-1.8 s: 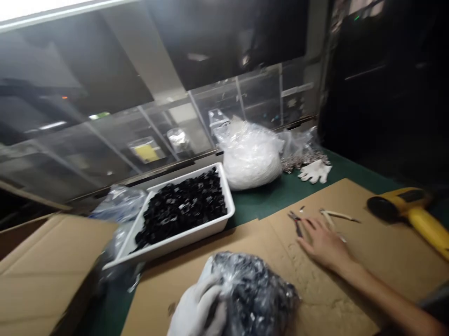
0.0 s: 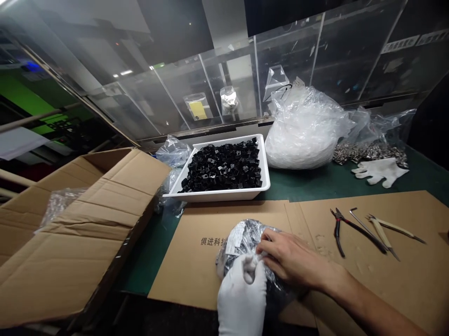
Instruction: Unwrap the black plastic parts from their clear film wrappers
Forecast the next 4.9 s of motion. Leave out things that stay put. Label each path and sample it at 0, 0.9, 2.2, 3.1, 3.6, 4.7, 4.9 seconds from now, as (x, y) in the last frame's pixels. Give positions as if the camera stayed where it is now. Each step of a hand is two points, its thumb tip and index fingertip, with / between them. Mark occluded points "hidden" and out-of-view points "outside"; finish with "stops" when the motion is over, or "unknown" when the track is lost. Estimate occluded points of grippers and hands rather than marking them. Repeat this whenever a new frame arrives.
clear bag of wrapped black parts: (256, 265) (254, 262) (259, 265) (261, 265) (259, 264) (269, 268) (264, 265)
left hand: (257, 264)/(254, 262) (253, 268)/(255, 274) unknown
right hand: (267, 259)/(261, 257) (269, 264)/(265, 262) (270, 257)/(266, 253) (264, 240)/(264, 233) (262, 254)/(257, 244) (262, 257)/(265, 263) (264, 257)/(265, 264)

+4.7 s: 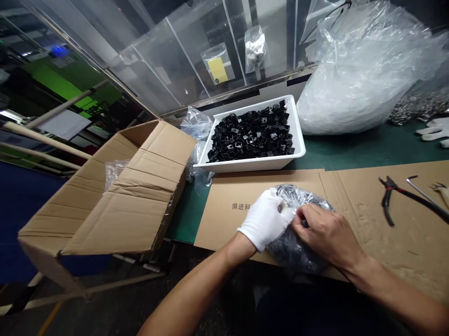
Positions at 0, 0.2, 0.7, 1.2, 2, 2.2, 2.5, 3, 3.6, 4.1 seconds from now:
clear bag of wrapped black parts: (298, 229) (295, 226) (299, 226) (296, 226) (294, 235) (295, 232) (294, 228) (300, 229) (303, 232) (319, 237)
left hand: (288, 208)/(283, 218) (286, 208)/(282, 216) (285, 209)/(278, 218) (295, 208)/(293, 215) unknown
right hand: (299, 216)/(301, 222) (301, 216)/(301, 223) (300, 218)/(301, 226) (305, 215)/(308, 223) (303, 219)/(306, 218) (311, 212)/(311, 206) (316, 207)/(310, 212) (308, 214)/(298, 210) (314, 187)/(306, 195) (342, 178)/(326, 176)

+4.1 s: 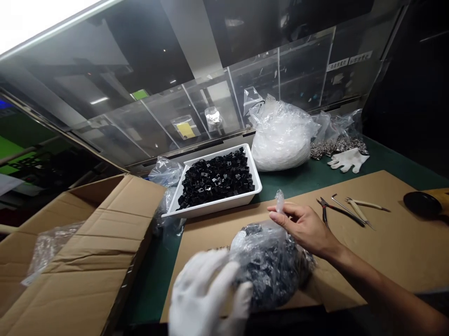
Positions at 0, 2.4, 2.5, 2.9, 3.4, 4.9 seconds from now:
clear bag of wrapped black parts: (270, 265) (270, 243) (268, 244) (294, 207) (295, 218) (300, 216)
right hand: (275, 214)/(270, 213) (292, 274)/(284, 224) (289, 267)/(285, 221) (319, 192)/(304, 205) (314, 210)/(306, 215) (334, 196)/(318, 198)

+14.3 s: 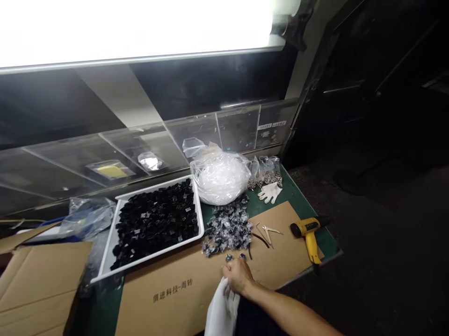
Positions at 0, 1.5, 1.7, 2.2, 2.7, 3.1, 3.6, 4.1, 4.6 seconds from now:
black-handled cutting pliers: (253, 235) (255, 236) (263, 241) (267, 244) stops
cream-handled pick tool: (273, 231) (279, 234) (288, 242) stops
pile of film-wrapped black parts: (229, 229) (229, 229) (229, 229) (235, 232) (233, 238) (226, 252) (233, 254) (228, 250) (229, 247)
right hand: (225, 267)/(229, 279) (264, 239)/(262, 236) (273, 244)/(270, 242) (246, 206)/(248, 199) (232, 206)/(234, 201) (230, 220)/(228, 220) (234, 205)/(236, 201) (231, 243)/(228, 235) (218, 270)/(216, 257)

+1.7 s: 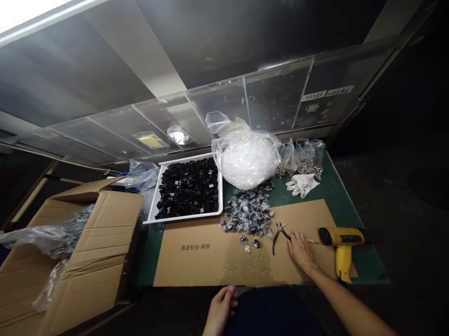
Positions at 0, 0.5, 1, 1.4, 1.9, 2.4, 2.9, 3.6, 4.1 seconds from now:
pile of film-wrapped black parts: (249, 212) (252, 214) (250, 219) (242, 229) (248, 233) (244, 228) stops
small black plastic part: hidden hidden hidden hidden hidden hidden (224, 250) (242, 280) (239, 281)
left hand: (235, 285)/(237, 290) (238, 198)/(233, 194) (244, 185)/(245, 184) (242, 199)/(241, 200) (240, 218)/(237, 210) (227, 235)/(227, 225) (220, 248)/(226, 243) (238, 281)/(237, 268) (236, 274)/(241, 270)
right hand: (291, 240)/(288, 236) (268, 193)/(272, 185) (253, 188)/(256, 184) (248, 203)/(247, 202) (255, 189)/(258, 185) (245, 227)/(243, 218) (225, 253)/(225, 240) (248, 285)/(251, 285) (265, 283)/(260, 271)

